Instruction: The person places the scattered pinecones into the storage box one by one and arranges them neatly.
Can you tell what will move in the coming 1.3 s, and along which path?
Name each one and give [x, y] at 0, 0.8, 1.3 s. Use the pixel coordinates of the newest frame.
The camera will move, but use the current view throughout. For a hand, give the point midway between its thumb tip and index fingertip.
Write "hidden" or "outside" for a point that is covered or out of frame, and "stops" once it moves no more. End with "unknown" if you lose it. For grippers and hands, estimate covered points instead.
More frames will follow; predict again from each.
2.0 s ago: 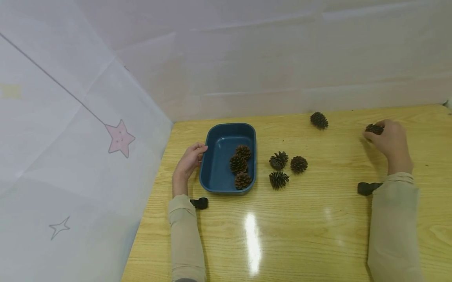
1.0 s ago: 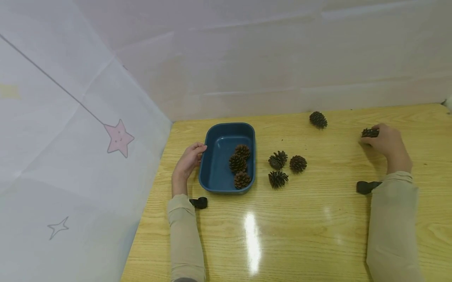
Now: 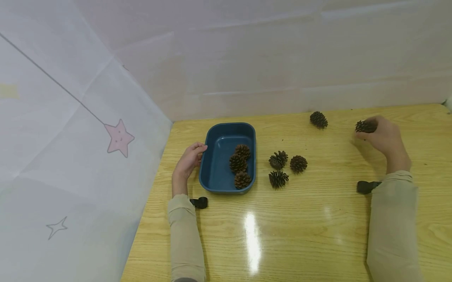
brown pinecone: [367, 127] [363, 121] [357, 119]
right hand: [355, 127] [350, 120] [347, 118]

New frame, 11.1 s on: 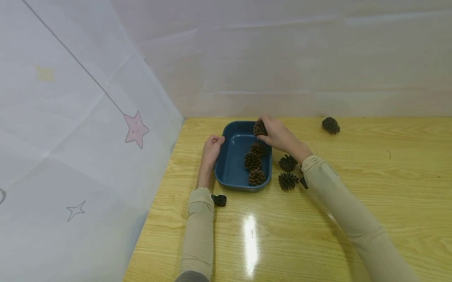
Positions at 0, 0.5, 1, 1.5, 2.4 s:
brown pinecone: [261, 128] [261, 130] [261, 132] [255, 136] [255, 136]
right hand: [251, 130] [251, 130] [254, 133] [255, 134] [267, 125]

